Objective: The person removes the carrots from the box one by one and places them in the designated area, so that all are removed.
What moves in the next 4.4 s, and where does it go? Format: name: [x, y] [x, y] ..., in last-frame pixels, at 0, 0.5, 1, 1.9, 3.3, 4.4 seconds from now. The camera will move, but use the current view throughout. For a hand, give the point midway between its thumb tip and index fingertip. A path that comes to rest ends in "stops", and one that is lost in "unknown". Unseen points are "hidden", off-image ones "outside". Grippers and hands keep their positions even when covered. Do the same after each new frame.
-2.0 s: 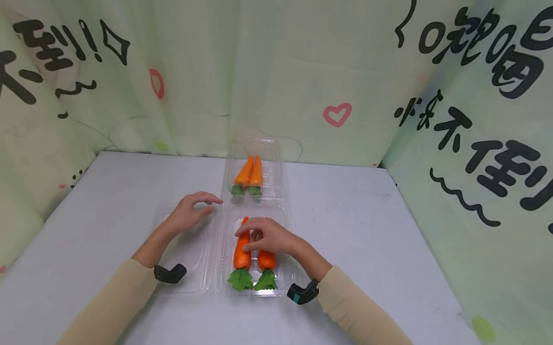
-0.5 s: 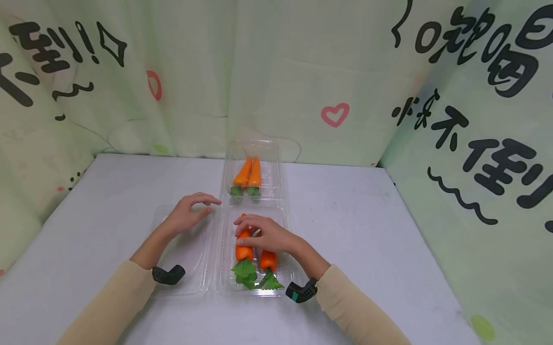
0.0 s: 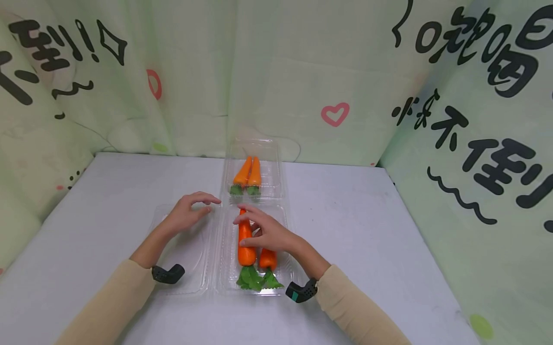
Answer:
orange carrot with green leaves: [246, 245] [244, 245] [244, 246] [245, 245] [247, 232] [252, 223]
right hand: [249, 233] [249, 220] [249, 230] [251, 234] [256, 222] [262, 213]

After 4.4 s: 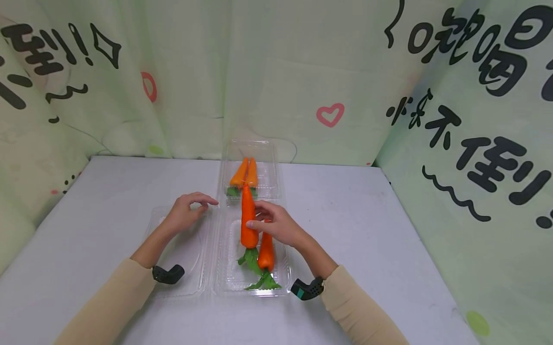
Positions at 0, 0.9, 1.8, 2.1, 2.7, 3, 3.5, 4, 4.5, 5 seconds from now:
orange carrot with green leaves: [249, 224] [253, 217] [257, 211] [256, 212] [258, 211] [259, 210] [262, 206] [265, 201] [267, 199] [271, 197]
right hand: [259, 215] [264, 209] [267, 202] [267, 206] [269, 209] [270, 208] [273, 206] [276, 203] [278, 201] [282, 199]

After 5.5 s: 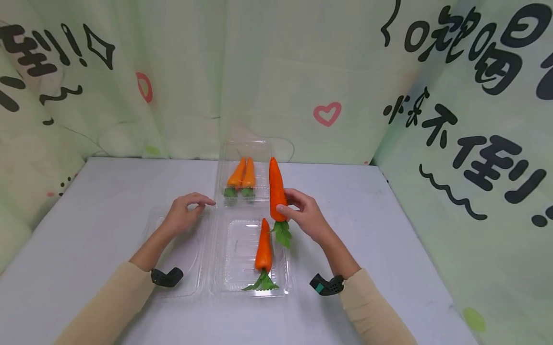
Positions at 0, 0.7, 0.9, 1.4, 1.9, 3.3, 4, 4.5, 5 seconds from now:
orange carrot with green leaves: [277, 197] [285, 198] [288, 198] [291, 198] [294, 200] [298, 204] [301, 208] [300, 211] [301, 213]
right hand: [287, 198] [296, 199] [298, 199] [300, 199] [305, 200] [308, 204] [311, 207] stops

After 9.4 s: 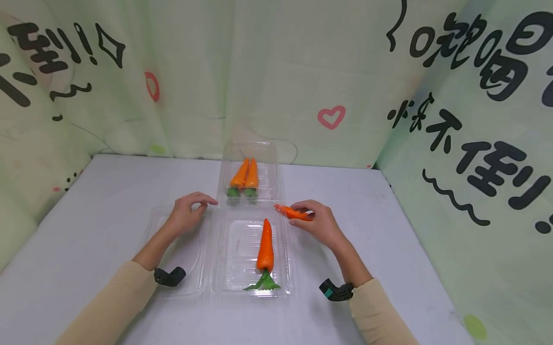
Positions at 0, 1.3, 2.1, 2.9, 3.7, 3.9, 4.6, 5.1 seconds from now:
right hand: [301, 213] [285, 217] [279, 220] [273, 223] [270, 233] [270, 235] [272, 243] [270, 245]

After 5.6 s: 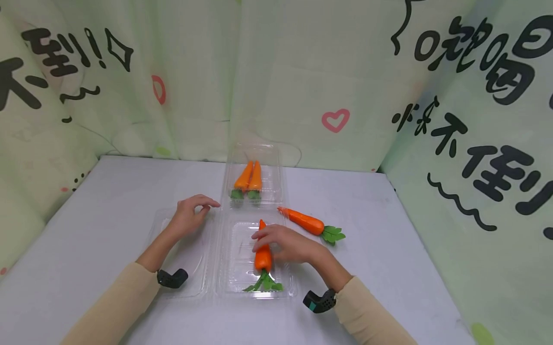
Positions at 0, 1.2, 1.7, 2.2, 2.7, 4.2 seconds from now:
orange carrot with green leaves: [264, 252] [260, 244] [261, 235] [267, 225] [274, 219] [285, 218]
right hand: [273, 254] [269, 248] [269, 236] [276, 224] [283, 217] [299, 217]

